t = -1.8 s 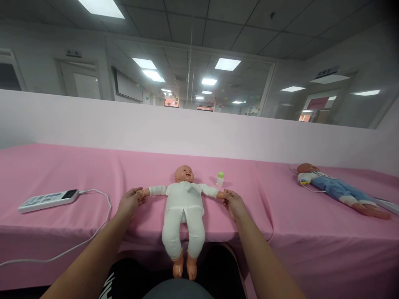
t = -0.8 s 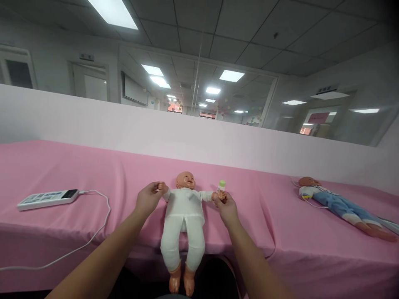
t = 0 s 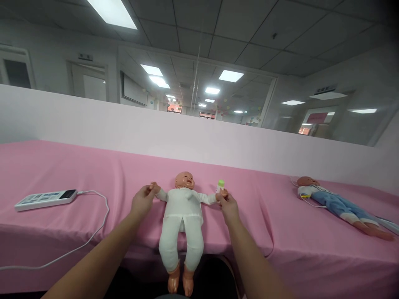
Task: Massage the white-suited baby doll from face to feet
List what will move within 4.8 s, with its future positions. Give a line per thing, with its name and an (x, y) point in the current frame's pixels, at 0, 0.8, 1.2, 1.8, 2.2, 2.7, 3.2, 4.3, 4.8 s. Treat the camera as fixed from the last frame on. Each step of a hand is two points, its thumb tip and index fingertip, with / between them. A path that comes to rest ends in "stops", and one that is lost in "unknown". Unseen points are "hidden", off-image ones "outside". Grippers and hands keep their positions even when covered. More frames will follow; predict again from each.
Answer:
left hand: (156, 189)/(156, 189) (179, 200)/(177, 202) (171, 192)/(170, 191) (147, 188)/(147, 189) (166, 191)/(164, 191) (174, 201)/(177, 196) unknown
right hand: (217, 196)/(218, 195) (196, 209)/(189, 202) (200, 201)/(199, 193) (221, 196)/(224, 199) (208, 194)/(212, 189) (196, 206)/(189, 199) (219, 199)/(223, 200) (197, 207)/(192, 201) unknown

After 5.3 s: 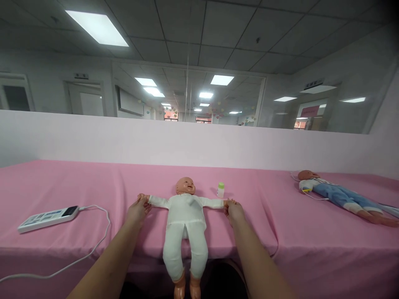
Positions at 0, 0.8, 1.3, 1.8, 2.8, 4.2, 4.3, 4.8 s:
left hand: (148, 199)/(149, 199) (177, 208)/(179, 205) (153, 195)/(154, 199) (156, 194)/(155, 198) (156, 197)/(155, 199) (160, 197)/(158, 198) (154, 196)/(153, 198) (153, 197)/(153, 199)
right hand: (227, 199)/(228, 203) (196, 211)/(191, 203) unknown

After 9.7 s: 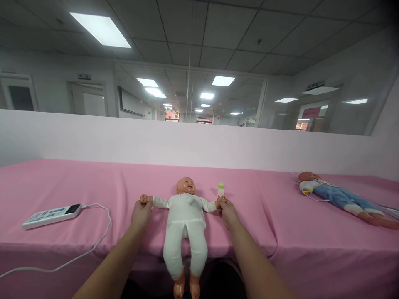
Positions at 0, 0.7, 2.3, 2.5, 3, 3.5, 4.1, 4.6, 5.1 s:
right hand: (217, 198)/(218, 201) (218, 199)/(219, 201) (211, 202)/(211, 200) (201, 214)/(200, 208) (219, 200)/(220, 203) (207, 197)/(207, 194) (200, 208)/(197, 203) (221, 203)/(221, 207) (203, 202)/(201, 199)

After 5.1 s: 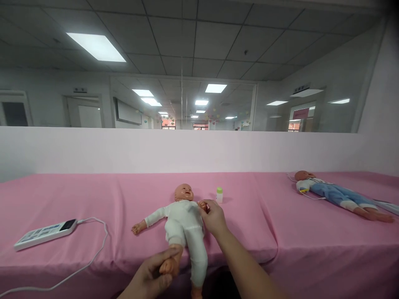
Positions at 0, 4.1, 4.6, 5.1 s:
left hand: (167, 277)/(177, 252) outside/(183, 272) (183, 243)/(187, 225) unknown
right hand: (202, 209)/(200, 205) (212, 209)/(212, 211) (198, 218)/(195, 215) (218, 210)/(217, 212)

